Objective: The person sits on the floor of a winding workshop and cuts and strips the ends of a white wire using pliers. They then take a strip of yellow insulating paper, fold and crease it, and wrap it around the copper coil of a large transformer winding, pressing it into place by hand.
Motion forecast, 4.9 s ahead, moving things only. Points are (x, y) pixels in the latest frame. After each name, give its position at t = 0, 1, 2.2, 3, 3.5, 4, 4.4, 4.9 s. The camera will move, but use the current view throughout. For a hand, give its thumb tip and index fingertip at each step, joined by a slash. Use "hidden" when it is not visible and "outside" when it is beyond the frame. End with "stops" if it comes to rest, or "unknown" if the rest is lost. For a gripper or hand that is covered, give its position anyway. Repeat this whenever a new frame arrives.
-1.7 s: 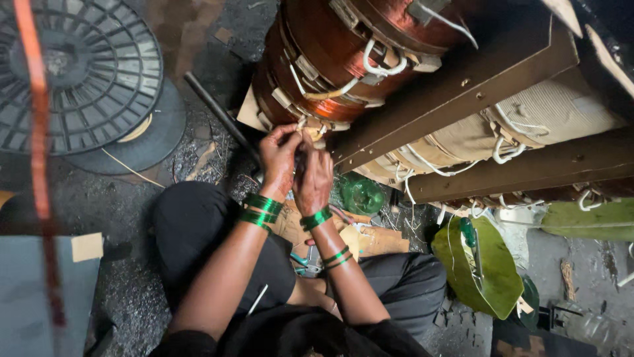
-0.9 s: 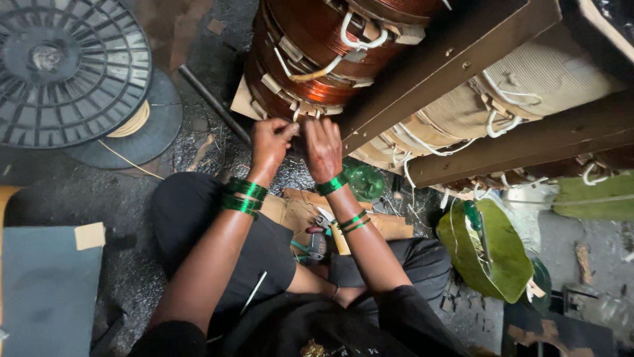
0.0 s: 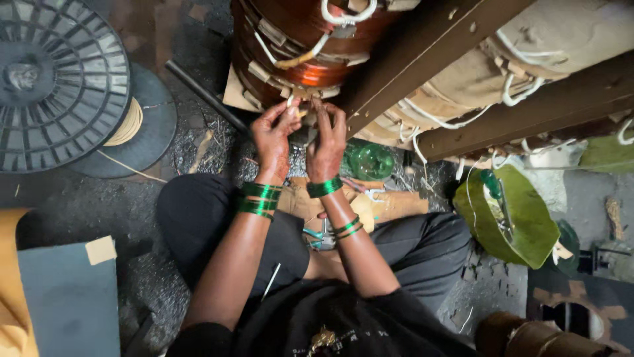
yellow insulating paper strip: (363, 210) (364, 221) (435, 276) (429, 257) (355, 285) (323, 259) (331, 222) (333, 226)
left hand: (294, 101)/(295, 93) (350, 200)/(356, 172) (404, 255)/(418, 261) (387, 253)/(398, 249) (299, 285)/(313, 280) (299, 226)/(306, 224) (326, 160)/(331, 147) (321, 152)/(328, 140)
right hand: (311, 129)/(312, 102) (362, 212)/(369, 202) (456, 295)/(455, 293) (483, 257)/(483, 252) (354, 172)/(368, 147) (361, 174)/(369, 150) (379, 168)/(390, 148) (373, 168)/(359, 145)

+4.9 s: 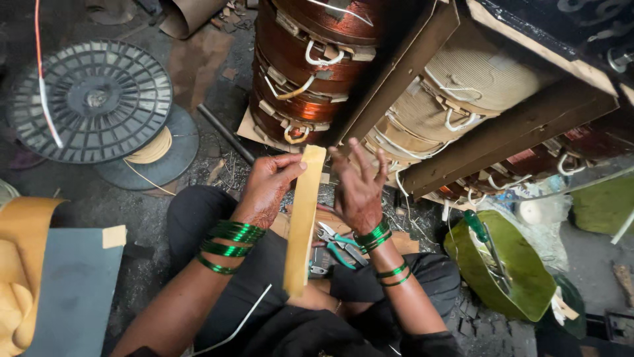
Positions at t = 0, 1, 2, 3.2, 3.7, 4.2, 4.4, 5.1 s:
yellow insulating paper strip: (303, 218) (317, 141) (305, 118) (321, 137) (354, 103) (325, 37) (338, 36) (318, 119)
left hand: (303, 166)/(311, 159) (316, 62)/(318, 61) (314, 51)/(313, 52) (320, 74)/(319, 69) (319, 87)/(319, 65) (324, 68)/(315, 58) (316, 75)/(315, 63) (317, 101)/(307, 111)
right hand: (347, 184)/(333, 160) (323, 102)/(312, 101) (317, 69)/(304, 65) (316, 102)/(310, 95) (336, 59)/(327, 77) (334, 79)/(330, 48) (328, 75)/(326, 57) (341, 92)/(321, 62)

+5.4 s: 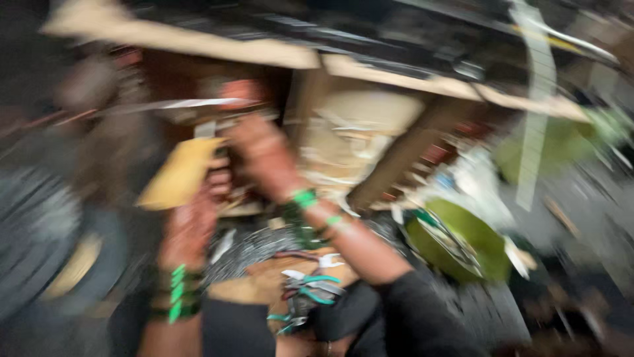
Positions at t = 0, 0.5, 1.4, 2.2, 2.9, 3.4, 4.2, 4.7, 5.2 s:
yellow insulating paper strip: (180, 173) (192, 169) (210, 164) (206, 105) (209, 134) (194, 155) (222, 121) (191, 159) (197, 127)
left hand: (195, 161)/(210, 147) (213, 147)/(217, 143) (212, 169)/(199, 169) (214, 133)/(219, 134) (212, 150)/(212, 145) (211, 132)/(206, 148) (210, 135)/(211, 126) (192, 143)/(186, 148) (157, 113)/(187, 127)
right hand: (240, 156)/(229, 134) (214, 170)/(209, 145) (223, 152)/(211, 133) (224, 137)/(229, 128) (204, 135)/(206, 122) (218, 150)/(207, 133) (208, 156)/(210, 128) (197, 136)/(206, 125) (206, 144)/(210, 137)

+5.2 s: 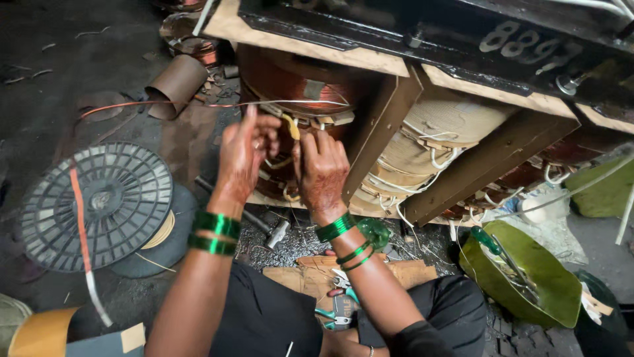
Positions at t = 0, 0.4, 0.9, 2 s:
yellow insulating paper strip: (291, 126) (314, 127) hidden (304, 154)
left hand: (255, 110)/(277, 125) (293, 134)/(296, 135) (268, 137)/(284, 135) (296, 148)/(288, 151)
right hand: (296, 143)/(302, 136) (315, 148)/(326, 140) (271, 155)/(282, 127) (368, 261)/(370, 232)

